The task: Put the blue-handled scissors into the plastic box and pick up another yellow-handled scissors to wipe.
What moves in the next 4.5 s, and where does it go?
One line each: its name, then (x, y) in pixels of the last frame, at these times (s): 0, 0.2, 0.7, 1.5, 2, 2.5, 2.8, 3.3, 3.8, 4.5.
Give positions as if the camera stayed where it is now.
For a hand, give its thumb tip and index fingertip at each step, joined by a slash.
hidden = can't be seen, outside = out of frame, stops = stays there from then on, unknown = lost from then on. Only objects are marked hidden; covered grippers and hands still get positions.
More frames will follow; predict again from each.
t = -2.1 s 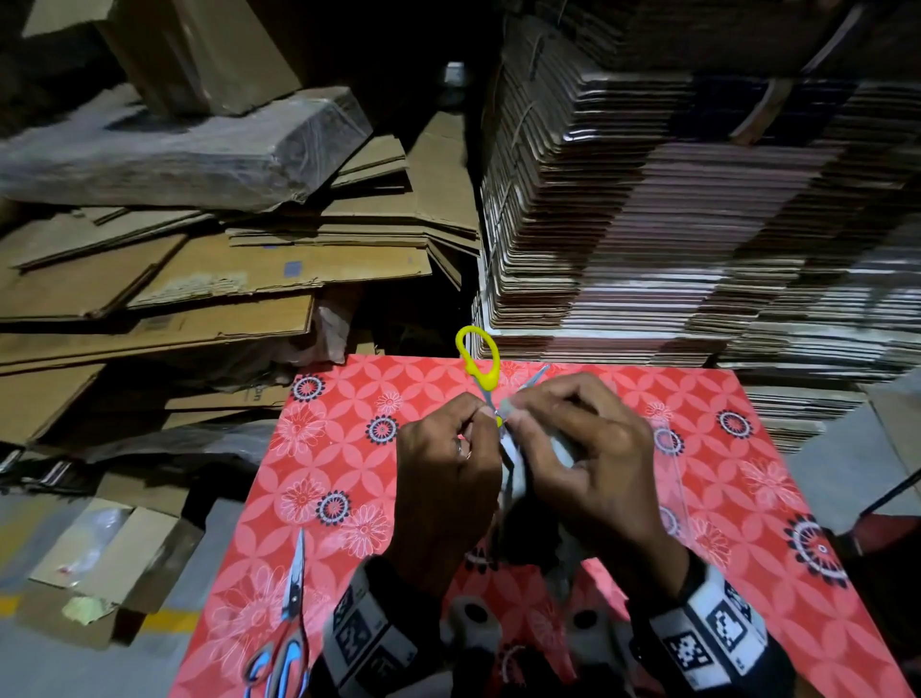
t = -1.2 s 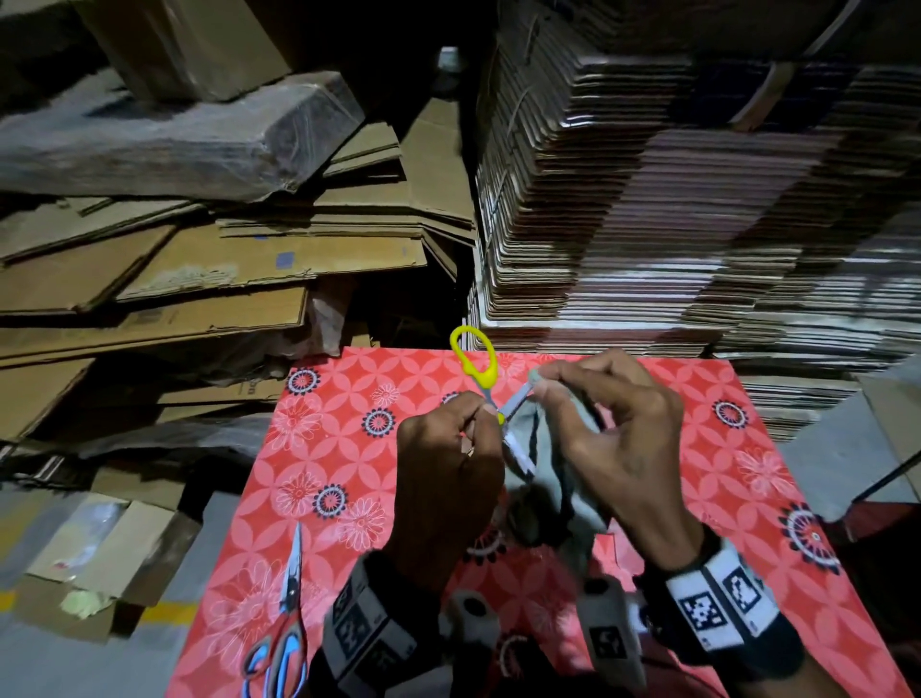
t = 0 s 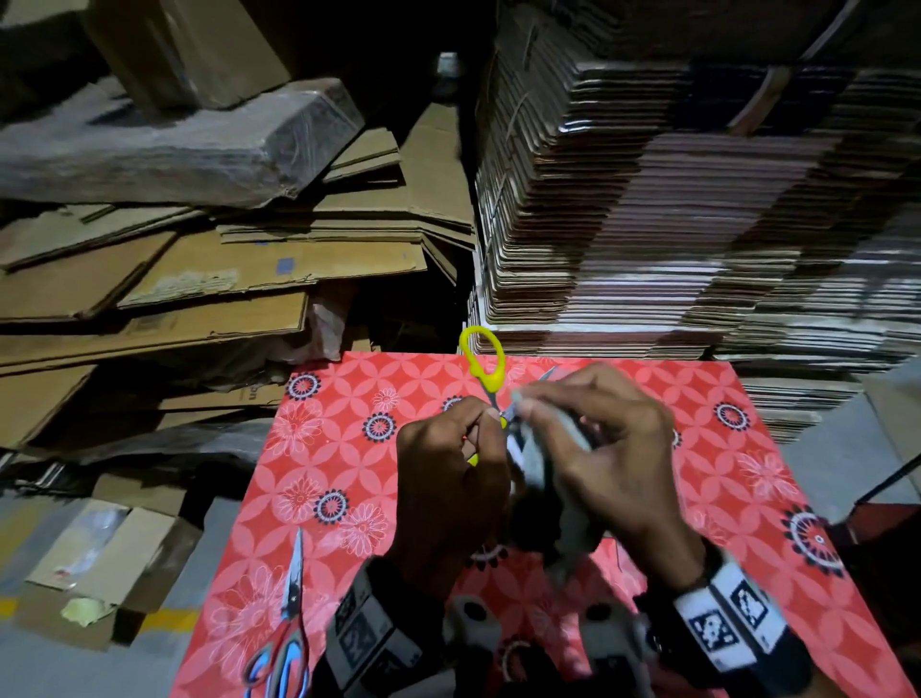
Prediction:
yellow-handled scissors: (499, 416) (502, 419) (504, 419) (505, 420) (489, 413) (500, 404) (499, 402) (483, 399) (493, 405) (490, 404)
grey-green wiping cloth: (550, 486) (564, 471) (561, 476) (564, 475) (566, 465) (561, 466) (563, 468) (537, 473) (538, 476) (561, 465)
left hand: (484, 408)/(485, 454) (488, 408)/(489, 455) (485, 408)/(481, 454) (487, 412)/(484, 454) (473, 403)/(470, 454) (496, 395)/(492, 445) (551, 420)/(507, 437) (512, 408)/(494, 429) (525, 415)/(518, 428) (479, 406)/(501, 400)
right hand: (526, 407)/(522, 394) (557, 378)/(557, 368) (544, 394)/(545, 386) (554, 382)/(555, 378) (573, 381)/(576, 373) (575, 362)/(533, 368) (567, 367)/(529, 370) (549, 422)/(553, 413) (540, 405)/(532, 423) (533, 392)/(534, 364)

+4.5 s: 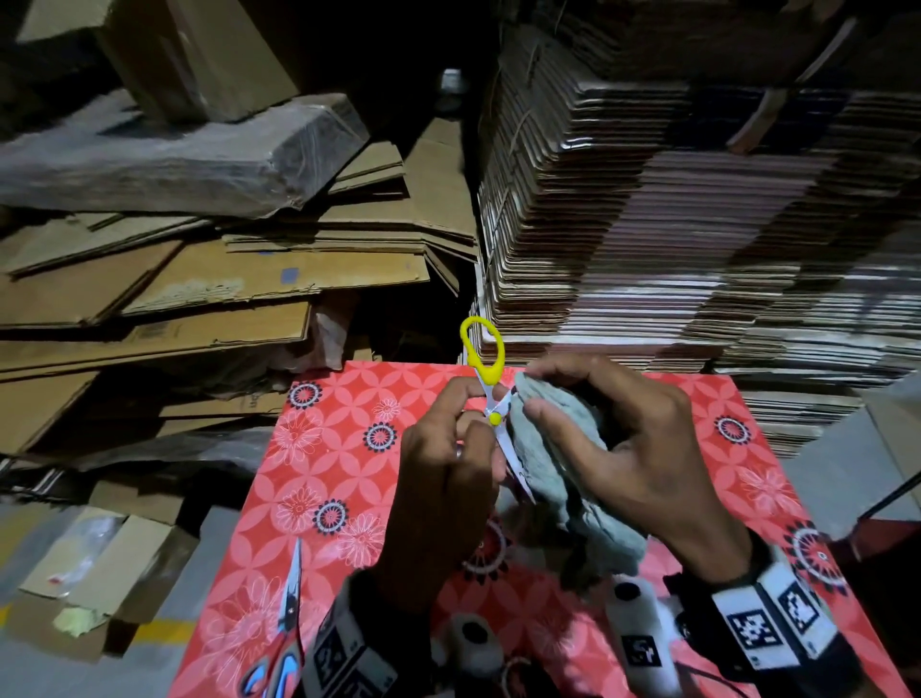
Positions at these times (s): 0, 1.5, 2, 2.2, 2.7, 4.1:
yellow-handled scissors: (494, 416) (513, 431) (514, 435) (517, 439) (509, 423) (518, 437)
grey-green wiping cloth: (564, 478) (567, 479) (566, 485) (567, 494) (589, 452) (582, 490)
left hand: (482, 418)/(504, 412) (499, 431)/(518, 420) (497, 440)/(516, 428) (502, 441)/(519, 429) (495, 422)/(517, 414) (506, 433)/(518, 417)
right hand: (536, 405)/(537, 376) (567, 394)/(564, 389) (550, 410)/(545, 404) (548, 420)/(543, 413) (603, 394)/(608, 357) (564, 438)/(567, 411)

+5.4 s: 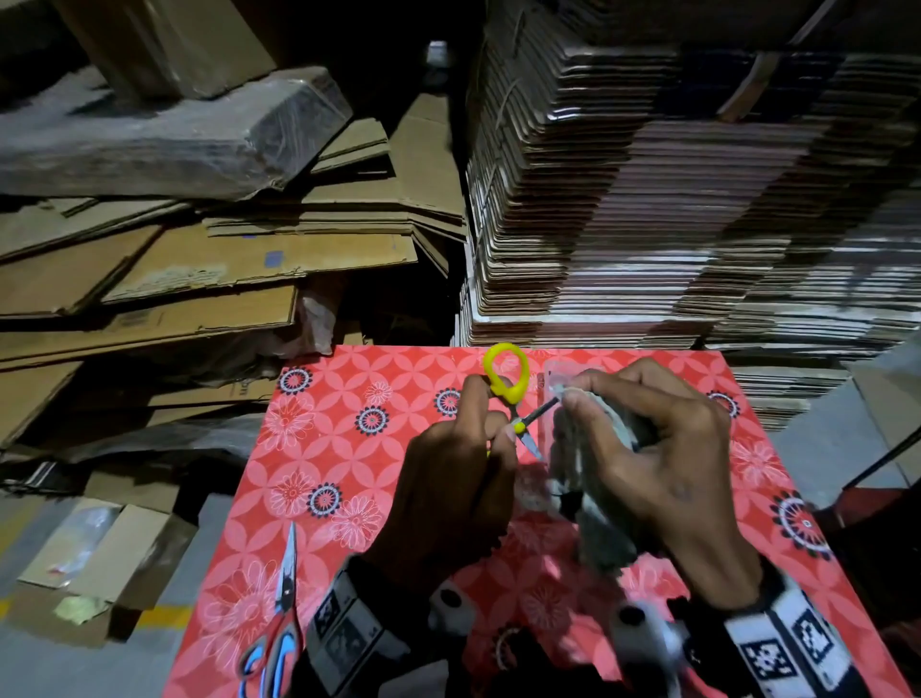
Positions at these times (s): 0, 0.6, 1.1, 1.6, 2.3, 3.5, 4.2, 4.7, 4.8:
yellow-handled scissors: (517, 422) (512, 418) (514, 421) (503, 415) (490, 411) (504, 392) (502, 392) (513, 393) (515, 397)
grey-green wiping cloth: (590, 482) (551, 505) (580, 501) (561, 485) (561, 462) (568, 416) (544, 478) (570, 466) (574, 454)
left hand: (509, 419)/(510, 417) (508, 416)/(506, 396) (504, 420)/(513, 401) (490, 413)/(497, 393) (478, 408)/(484, 394) (495, 392)/(495, 418) (498, 392)/(501, 411) (504, 393)/(510, 409) (504, 397)/(513, 410)
right hand: (572, 398)/(563, 391) (529, 420)/(519, 418) (550, 402)/(544, 410) (530, 395)/(516, 401) (553, 363)/(538, 367) (590, 334)/(591, 317) (529, 386)/(518, 384) (558, 365)/(545, 364) (571, 348)/(561, 350)

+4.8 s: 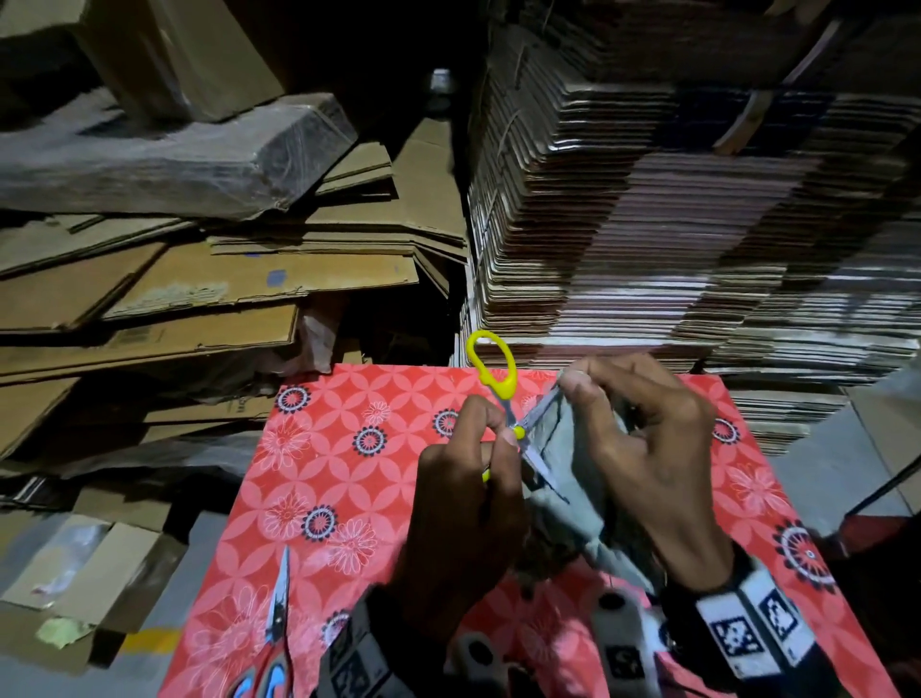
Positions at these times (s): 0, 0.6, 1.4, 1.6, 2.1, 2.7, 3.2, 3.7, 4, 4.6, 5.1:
yellow-handled scissors: (517, 427) (521, 433) (520, 426) (519, 427) (497, 409) (475, 408) (507, 418) (504, 412) (510, 421) (523, 429) (525, 433)
grey-green wiping cloth: (576, 486) (581, 489) (567, 495) (584, 486) (573, 486) (563, 460) (560, 463) (543, 442) (547, 455) (555, 476) (560, 471)
left hand: (505, 426)/(515, 440) (513, 432)/(518, 446) (506, 425)/(515, 435) (507, 426)/(515, 438) (487, 411)/(496, 424) (482, 411)/(484, 433) (513, 420)/(501, 454) (510, 416)/(497, 456) (501, 420)/(510, 456) (507, 436)/(501, 475) (512, 439)/(509, 476)
right hand: (573, 378)/(563, 380) (566, 393)/(559, 388) (554, 405)/(542, 398) (582, 386)/(576, 375) (590, 401)/(587, 384) (579, 420)/(599, 381) (570, 397)/(603, 387) (547, 424)/(566, 390) (542, 432)/(568, 387) (552, 399)/(563, 389) (567, 403)/(574, 399)

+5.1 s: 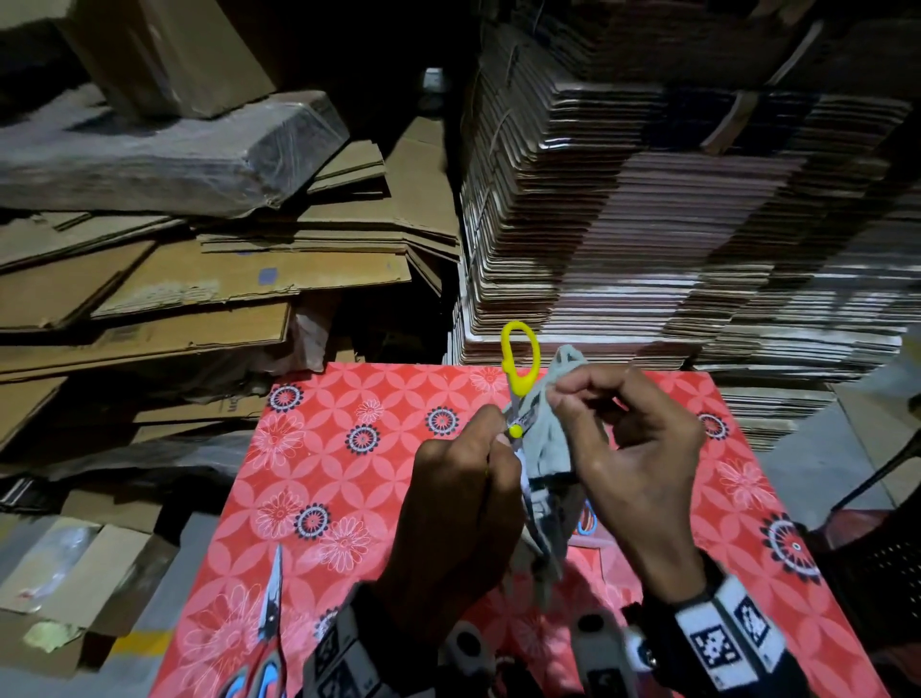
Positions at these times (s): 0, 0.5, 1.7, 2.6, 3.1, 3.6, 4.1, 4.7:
yellow-handled scissors: (515, 426) (509, 420) (493, 400) (494, 403) (491, 410) stops
grey-green wiping cloth: (550, 463) (547, 439) (534, 450) (537, 457) (517, 461) (536, 468) (531, 480) (538, 454)
left hand: (502, 433)/(500, 469) (501, 420)/(502, 464) (487, 410)/(495, 448) (483, 412)/(485, 453) (479, 411)/(489, 450) (486, 416)/(488, 453) (478, 417)/(481, 456) (485, 414)/(483, 460)
right hand: (557, 396)/(563, 393) (552, 396)/(552, 391) (526, 377)/(537, 366) (541, 382)/(557, 340) (510, 408)/(516, 353) (535, 391)/(555, 321) (522, 403)/(525, 355) (549, 373)/(558, 336)

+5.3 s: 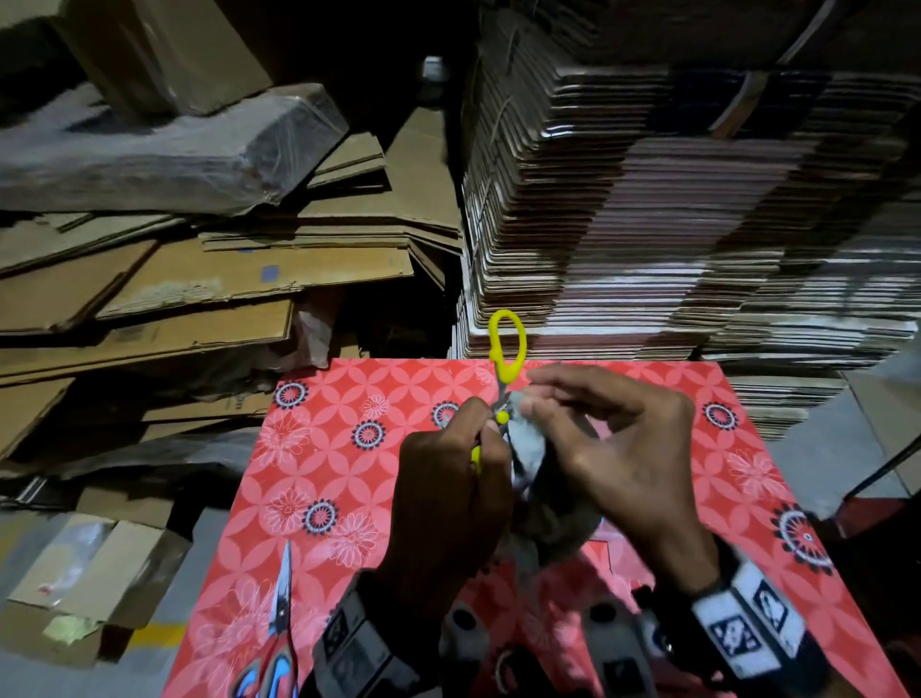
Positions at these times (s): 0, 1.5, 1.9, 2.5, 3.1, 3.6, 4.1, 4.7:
grey-green wiping cloth: (540, 482) (543, 489) (537, 496) (544, 485) (533, 514) (536, 501) (539, 489) (534, 508)
right hand: (529, 399)/(528, 382) (534, 391)/(591, 376) (519, 416)/(565, 395) (538, 390)/(576, 377) (515, 408)/(552, 365) unknown

